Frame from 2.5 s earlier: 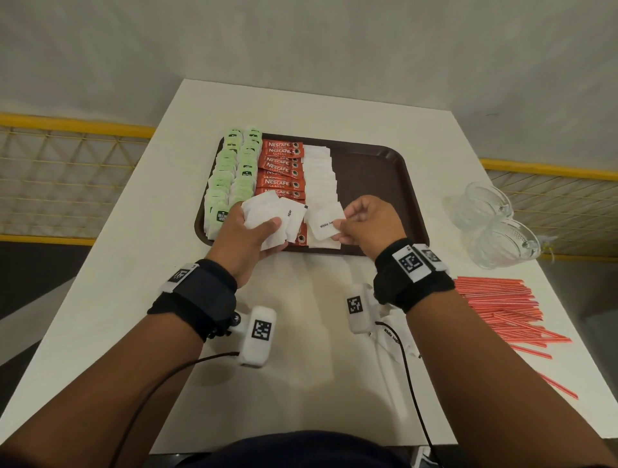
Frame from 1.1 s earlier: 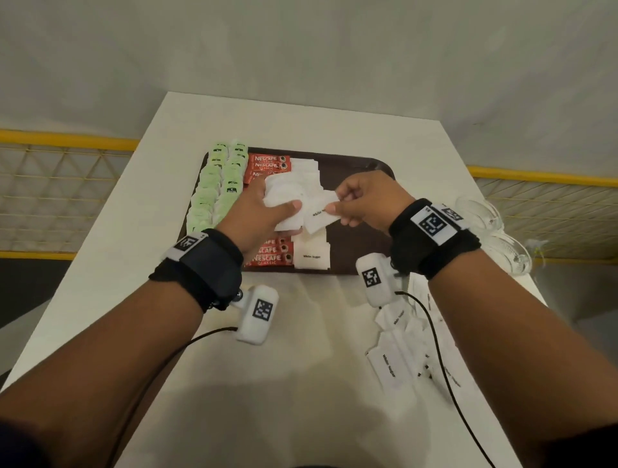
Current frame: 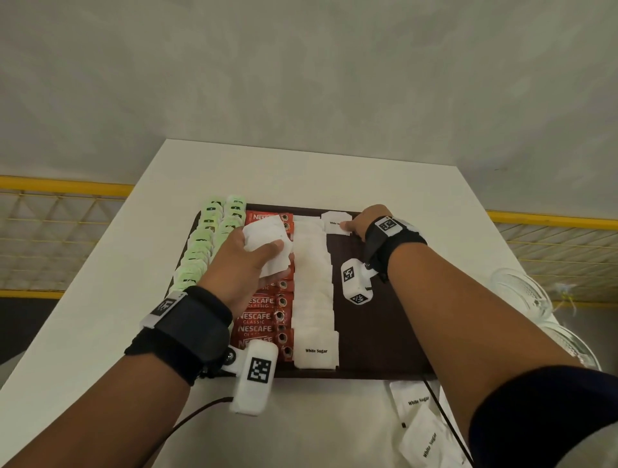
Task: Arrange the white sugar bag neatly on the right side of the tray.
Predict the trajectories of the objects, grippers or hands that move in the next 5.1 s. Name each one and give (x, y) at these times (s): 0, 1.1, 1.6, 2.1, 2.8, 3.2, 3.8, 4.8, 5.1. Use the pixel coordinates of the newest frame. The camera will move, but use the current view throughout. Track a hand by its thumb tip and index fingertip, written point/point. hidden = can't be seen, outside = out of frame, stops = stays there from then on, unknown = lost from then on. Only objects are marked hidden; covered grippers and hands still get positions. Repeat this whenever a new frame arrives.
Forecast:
bunch of white sugar packets: (267, 242) (265, 214) (254, 221) (279, 234) (276, 247) (274, 250) (283, 238) hidden hidden
white sugar packet: hidden (348, 208) (337, 226) (338, 230) hidden hidden hidden hidden hidden
left hand: (280, 241)/(265, 226) (268, 217)/(268, 215) (255, 223)/(252, 209) (276, 236)/(278, 223) (271, 243)/(276, 233) (266, 248)/(273, 236) (281, 238)/(272, 234) (270, 235)/(269, 230) (268, 238)/(267, 231)
right hand: (334, 226)/(358, 234) (357, 215)/(362, 212) (343, 223)/(360, 231) (318, 200)/(322, 208) (356, 219)/(357, 222) (348, 229)/(351, 224) (299, 213)/(310, 226) (349, 234)/(348, 231) (342, 230)/(341, 226)

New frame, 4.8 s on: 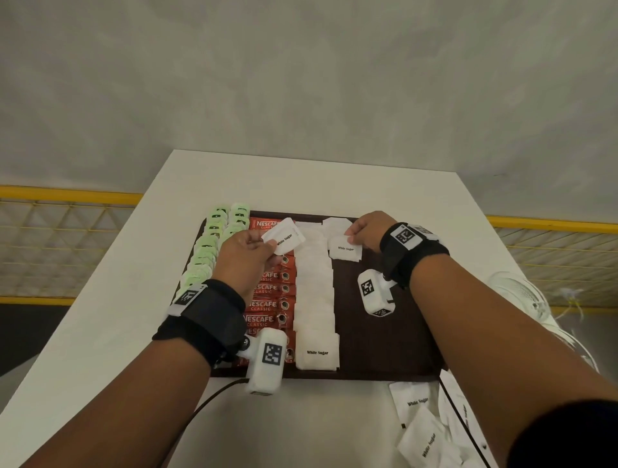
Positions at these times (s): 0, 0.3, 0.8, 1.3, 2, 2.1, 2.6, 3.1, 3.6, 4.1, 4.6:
white sugar packet: (284, 236) (284, 242) (304, 233) (345, 248) (345, 249) (345, 249) (345, 249) (345, 249) (345, 249) (345, 249) hidden
bunch of white sugar packets: hidden hidden hidden hidden outside outside outside outside (401, 424) (289, 337) (276, 260)
white sugar packet: hidden hidden hidden hidden hidden hidden hidden hidden hidden (355, 334) (354, 255)
left hand: (273, 241)/(272, 236) (271, 244)/(270, 237) (289, 233)/(292, 227) (264, 230)/(263, 220) (368, 289)/(374, 292) (413, 332)/(412, 335) outside/(429, 454) outside (403, 436)/(398, 409) (299, 340)/(289, 292) (280, 260)/(269, 239)
right hand: (350, 239)/(348, 237) (342, 236)/(342, 232) (306, 231)/(308, 229) (349, 249)/(358, 237) (383, 273)/(399, 277) (410, 316)/(427, 317) outside outside (430, 426)/(435, 446) (377, 343)/(373, 349) (366, 257)/(367, 256)

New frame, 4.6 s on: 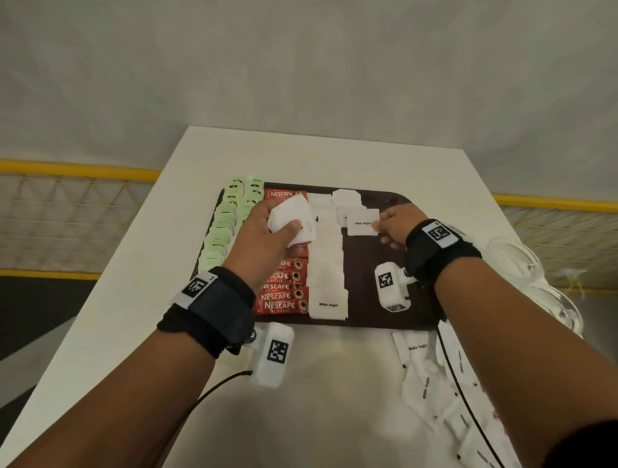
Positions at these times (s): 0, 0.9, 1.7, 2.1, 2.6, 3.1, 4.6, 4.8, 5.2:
white sugar packet: hidden (314, 226) (355, 226) (353, 226) hidden hidden hidden hidden hidden
white sugar packet: hidden hidden hidden hidden (343, 216) (354, 232) hidden hidden hidden
white sugar packet: hidden hidden hidden hidden hidden (290, 233) (357, 239) stops
left hand: (296, 219)/(286, 200) (305, 217)/(293, 200) (286, 218)/(289, 205) (294, 222)/(293, 209) (301, 220)/(301, 210) (288, 229)/(286, 222) (308, 245)/(312, 246) (368, 274)/(367, 278) (437, 390)/(428, 343)
right hand: (373, 224)/(374, 223) (316, 214)/(326, 220) (358, 225)/(365, 226) (355, 217)/(373, 222) (353, 218)/(358, 214) (360, 234)/(368, 232) (374, 234)/(387, 241) (413, 269)/(427, 275) (493, 449)/(495, 423)

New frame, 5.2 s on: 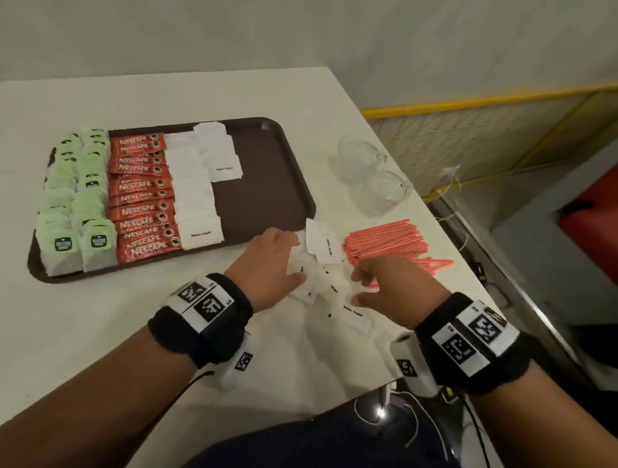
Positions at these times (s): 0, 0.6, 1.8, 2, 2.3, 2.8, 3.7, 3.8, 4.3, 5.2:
bunch of white sugar packets: (326, 287) (318, 287) (299, 278) (275, 255) (240, 230) (183, 199) (162, 195) (166, 194) (169, 181) (176, 195)
white sugar packet: hidden hidden hidden hidden hidden (192, 209) (231, 178) (230, 178) hidden hidden
white sugar packet: hidden hidden hidden hidden hidden hidden hidden hidden (197, 174) (225, 182)
left hand: (306, 272)/(297, 239) (312, 305)/(296, 277) (295, 296)/(284, 274) (259, 258)/(255, 235) (214, 226)/(235, 220) (176, 196)/(178, 178) (134, 186)/(135, 167) (138, 186)/(137, 165) (164, 173)/(156, 155) (149, 182)/(156, 169)
right hand: (350, 298)/(352, 281) (338, 316)/(347, 283) (322, 297)/(319, 281) (297, 279)/(297, 267) (244, 253)/(238, 236) (189, 209)/(213, 196) (231, 175)/(247, 182) (231, 175)/(251, 180) (202, 169)/(208, 162) (222, 167)/(242, 172)

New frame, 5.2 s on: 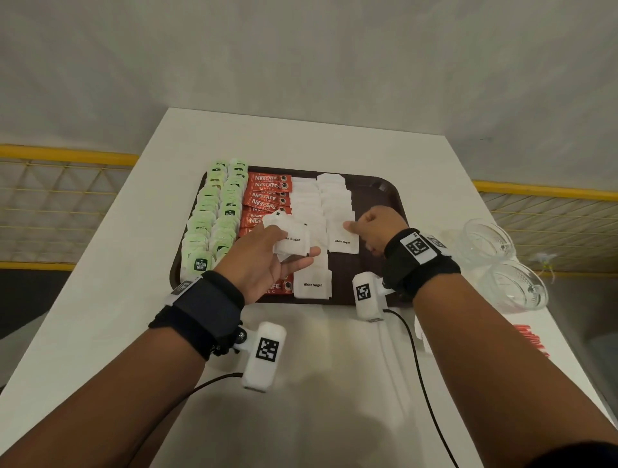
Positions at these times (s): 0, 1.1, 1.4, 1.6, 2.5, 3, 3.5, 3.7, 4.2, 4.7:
bunch of white sugar packets: (288, 234) (278, 234) (278, 233) (282, 236) (282, 229) (289, 238) (278, 244) (285, 247) (291, 242) (280, 243)
white sugar packet: hidden hidden hidden hidden (316, 226) (322, 258) (345, 251) (342, 250) hidden hidden
white sugar packet: hidden hidden hidden hidden hidden hidden hidden hidden (321, 267) (349, 253)
left hand: (290, 231)/(296, 219) (287, 233)/(284, 213) (285, 230)/(283, 213) (285, 236)/(287, 218) (308, 236)/(303, 215) (308, 255)/(301, 226) (292, 252)/(291, 230) (284, 249)/(288, 234) (313, 256)/(308, 234) (297, 251)/(296, 237)
right hand: (343, 224)/(361, 233) (348, 246)/(360, 243) (344, 245)/(355, 243) (345, 243)/(356, 238) (323, 237)/(333, 233) (330, 251)/(335, 246) (357, 254)/(362, 250) (349, 253)/(356, 250) (309, 251)/(319, 239) (356, 254)/(361, 251)

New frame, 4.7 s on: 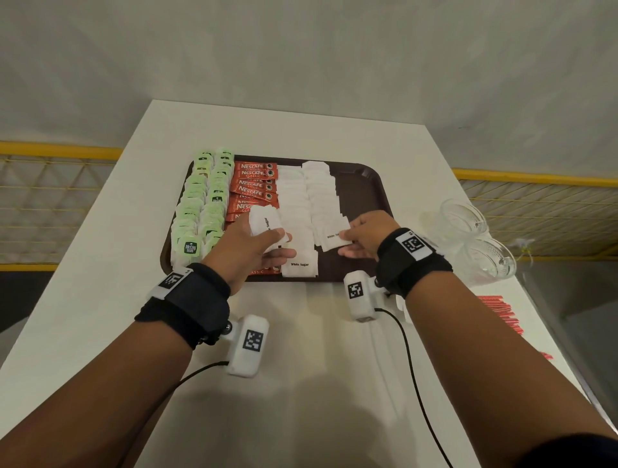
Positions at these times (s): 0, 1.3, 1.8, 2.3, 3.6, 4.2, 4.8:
bunch of white sugar packets: (267, 224) (264, 222) (268, 231) (292, 247) hidden hidden hidden
white sugar packet: (334, 234) (341, 239) (331, 249) hidden (328, 257) (328, 257) hidden
white sugar packet: hidden hidden hidden hidden (282, 247) (349, 252) (336, 266)
left hand: (284, 230)/(282, 218) (277, 228)/(273, 215) (273, 241)/(274, 223) (300, 256)/(302, 242) (283, 247)/(285, 236) (283, 239)/(289, 239) (301, 248)/(307, 252)
right hand: (340, 235)/(345, 231) (348, 246)/(354, 238) (333, 242)/(345, 250) (300, 242)/(311, 236) (320, 233)/(333, 241) (355, 251)/(361, 248) (367, 249)/(381, 260)

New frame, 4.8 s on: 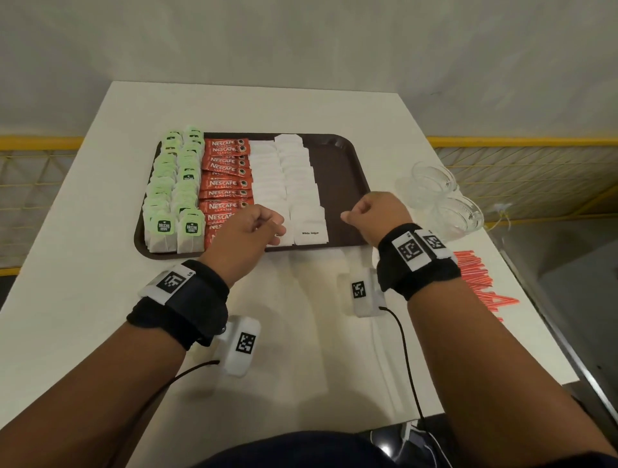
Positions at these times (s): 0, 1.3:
left hand: (274, 216)/(280, 220) (343, 247)/(339, 239)
right hand: (341, 213)/(354, 223) (354, 254)/(363, 245)

